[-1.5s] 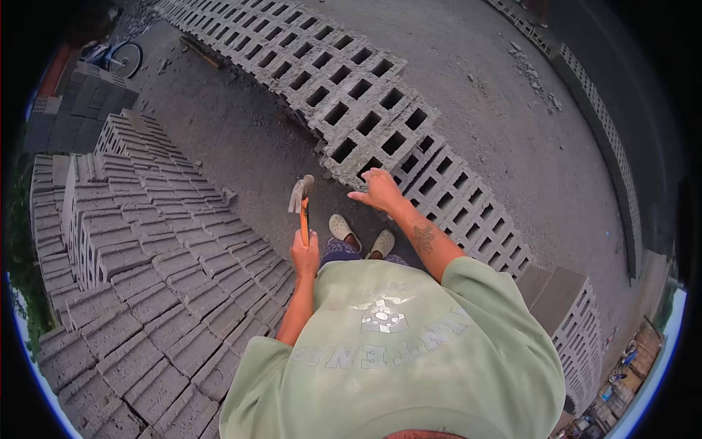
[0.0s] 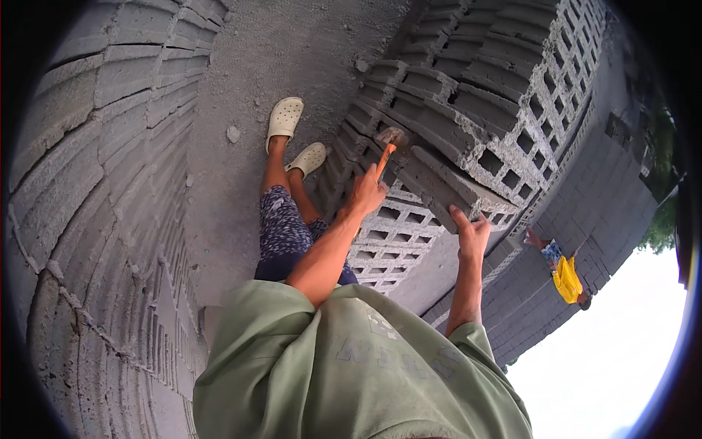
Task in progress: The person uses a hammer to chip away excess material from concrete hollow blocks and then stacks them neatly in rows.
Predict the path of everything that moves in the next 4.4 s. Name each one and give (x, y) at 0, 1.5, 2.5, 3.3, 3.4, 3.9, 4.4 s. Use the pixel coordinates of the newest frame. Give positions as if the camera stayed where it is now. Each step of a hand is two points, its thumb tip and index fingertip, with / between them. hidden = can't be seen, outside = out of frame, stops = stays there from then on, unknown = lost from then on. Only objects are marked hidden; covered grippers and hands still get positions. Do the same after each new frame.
orange-handled claw hammer: (384, 160) (388, 120) (433, 89) (438, 86) (435, 82) (418, 56) (451, 54)
gray concrete hollow block: (494, 170) (468, 167) (518, 148) stops
gray concrete hollow block: (521, 145) (521, 145) (518, 150) (513, 155) (515, 156) (521, 143) (527, 124)
left hand: (382, 182)/(371, 164) (391, 142)/(383, 121) (424, 116)/(417, 104) (428, 103)/(420, 91) (429, 100)/(421, 87) (411, 76)/(401, 63) (447, 70)/(438, 63)
right hand: (452, 207)/(457, 205) (463, 167)/(475, 176) (482, 123)/(495, 138) (496, 153)/(506, 168) (495, 157)/(506, 173) (504, 119)/(504, 140) (502, 111)/(513, 130)

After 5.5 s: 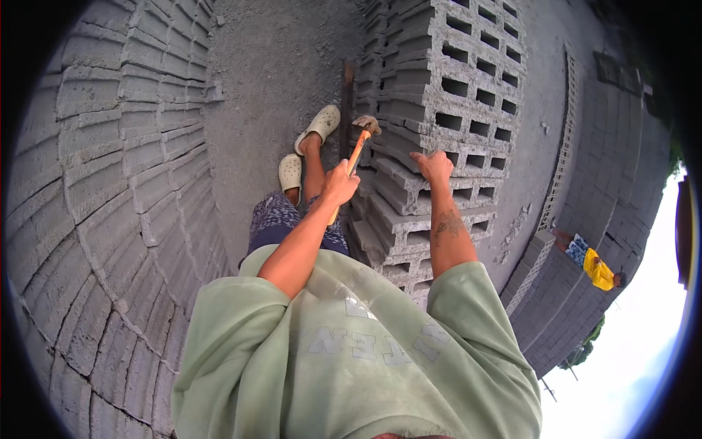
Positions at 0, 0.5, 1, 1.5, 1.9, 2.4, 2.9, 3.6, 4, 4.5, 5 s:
orange-handled claw hammer: (355, 157) (364, 149) (364, 154) (362, 151) (335, 126) (384, 108) (368, 137) (345, 115) (358, 83) (341, 60) (514, 64)
gray concrete hollow block: hidden (468, 94) (468, 94) (468, 94) (468, 94) (463, 131) (464, 132) (460, 134) (470, 119) (470, 119) hidden
gray concrete hollow block: hidden hidden hidden hidden hidden (473, 88) (473, 88) (473, 88) (479, 89) (474, 103) hidden
left hand: (356, 175)/(349, 169) (364, 168)/(359, 165) (357, 169)/(352, 164) (358, 169)/(352, 165) (342, 145)/(338, 143) (378, 124)/(370, 116) (369, 153)/(364, 151) (355, 133)/(351, 129) (366, 100)/(361, 97) (353, 79)/(346, 81) (510, 70)/(505, 58)
right hand: (412, 153)/(431, 159) (423, 170)/(441, 180) (424, 174)/(442, 185) (419, 176)/(437, 186) (434, 133)/(448, 137) (407, 129)/(424, 137) (423, 141)/(439, 151) (422, 139)/(439, 149) (421, 82)/(440, 87) (419, 102)/(435, 112) (408, 91)/(419, 96)

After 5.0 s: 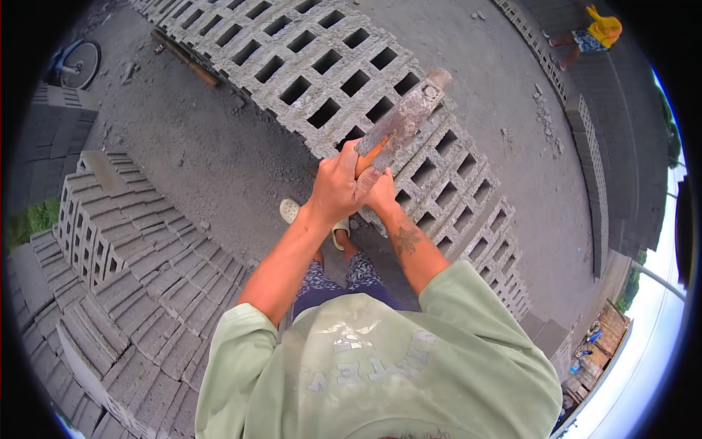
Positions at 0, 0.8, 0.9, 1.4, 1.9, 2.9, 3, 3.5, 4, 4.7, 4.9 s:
orange-handled claw hammer: (378, 146) (347, 150) (392, 106) (383, 110) (290, 229) (301, 206) (300, 174) (316, 121) (263, 211) (270, 185) (287, 94)
gray concrete hollow block: (404, 140) (388, 138) (391, 139) (392, 141) (403, 151) (399, 146) (399, 146) (399, 146) hidden hidden hidden
gray concrete hollow block: hidden (373, 114) (373, 114) (373, 114) (373, 114) (375, 118) (378, 114) (376, 111) (375, 127) (351, 124) hidden
gray concrete hollow block: hidden hidden hidden hidden hidden hidden hidden hidden (341, 94) (341, 94) (359, 88)
left hand: (380, 167)/(368, 149) (345, 165)/(331, 160) (395, 130)/(384, 120) (382, 128)/(365, 131) (309, 234)/(304, 235) (312, 217)/(308, 213) (308, 192)/(301, 185) (312, 140)/(297, 144) (284, 206)/(281, 208) (280, 193)/(273, 189) (285, 125)/(275, 113)
right hand: (355, 187)/(365, 180) (346, 188)/(354, 182) (348, 192)/(354, 188) (352, 198)/(358, 192) (372, 200)/(387, 190) (329, 165)/(350, 154) (329, 164)/(347, 155) (331, 168)/(339, 162) (347, 172)/(368, 163) (310, 138)/(329, 120) (307, 136)/(324, 128)

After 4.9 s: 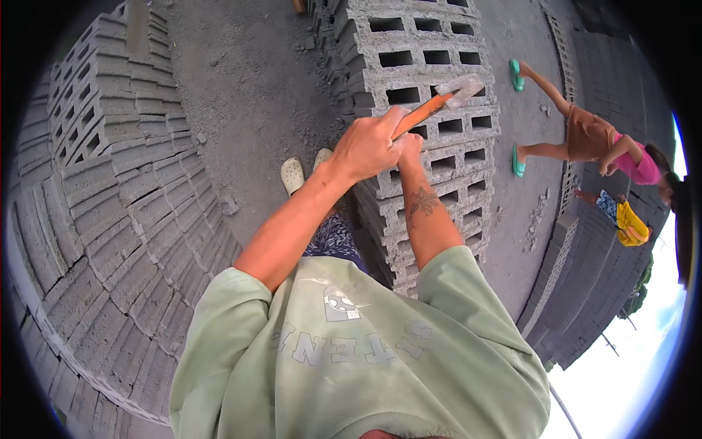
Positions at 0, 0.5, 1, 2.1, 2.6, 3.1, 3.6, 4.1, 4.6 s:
orange-handled claw hammer: (420, 114) (376, 113) (337, 122) (408, 106) (377, 93) (342, 148) (336, 147) (311, 132) (301, 119)
gray concrete hollow block: (444, 128) (440, 126) (441, 130) (451, 161) hidden hidden hidden hidden hidden
gray concrete hollow block: (437, 93) (437, 93) (437, 93) (442, 128) (446, 131) (431, 135) (432, 137) (422, 128) hidden
left hand: (398, 138)/(395, 119) (367, 131)/(366, 117) (333, 141)/(330, 127) (406, 118)/(393, 105) (382, 116)/(373, 115) (343, 166)/(336, 162) (342, 162)/(335, 160) (321, 145)/(316, 142) (318, 127)/(315, 127)
right hand: (376, 135)/(391, 136) (370, 142)/(384, 142) (379, 151)/(396, 149) (373, 141)/(382, 141) (374, 154)/(388, 153) (392, 156)/(415, 160) (399, 158)/(426, 164) (371, 109)/(395, 104) (387, 116)/(412, 121)

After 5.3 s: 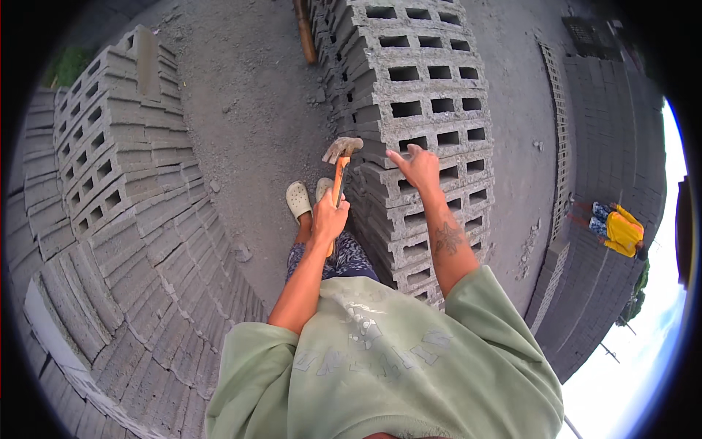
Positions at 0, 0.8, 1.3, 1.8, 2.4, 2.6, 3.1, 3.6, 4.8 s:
orange-handled claw hammer: (338, 181) (399, 118) (395, 130) (446, 111) (421, 122) (401, 119) (387, 100) (333, 165) (328, 163)
gray concrete hollow block: hidden (431, 108) (431, 108) (431, 108) (431, 108) (431, 108) (431, 108) (431, 108) (437, 144)
left hand: (344, 202)/(339, 197) (392, 132)/(391, 119) (376, 133)/(381, 118) (435, 112)/(435, 106) (409, 131)/(410, 122) (393, 123)/(392, 116) (400, 120)/(387, 114) (342, 173)/(339, 175) (339, 171)/(332, 170)
right hand: (389, 153)/(411, 148) (370, 156)/(380, 157) (369, 159)/(380, 159) (372, 163)/(384, 164) (379, 164)/(388, 166) (375, 160)/(386, 162) (380, 164)/(391, 164) (395, 163)/(417, 164) (403, 161)/(425, 165)

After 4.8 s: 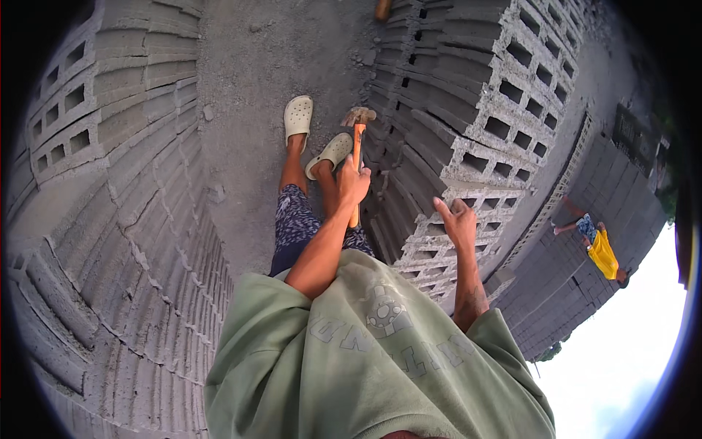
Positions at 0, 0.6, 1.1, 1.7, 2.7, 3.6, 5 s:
orange-handled claw hammer: (358, 154) (365, 120) (373, 117) (542, 120) (493, 96) (545, 115) (395, 98)
gray concrete hollow block: (477, 201) (486, 168) (480, 165) hidden hidden hidden hidden
left hand: (367, 170)/(358, 163) (376, 141)/(371, 136) (378, 134)/(370, 129) (530, 134)/(527, 121) (480, 90)/(489, 79) (532, 109)/(538, 101) (398, 114)/(387, 101)
right hand: (441, 202)/(456, 213) (442, 163)/(459, 177) (467, 157)/(475, 164) (444, 107)/(449, 114) (451, 111)/(447, 113) (455, 106)/(451, 109) (465, 136)/(481, 151)

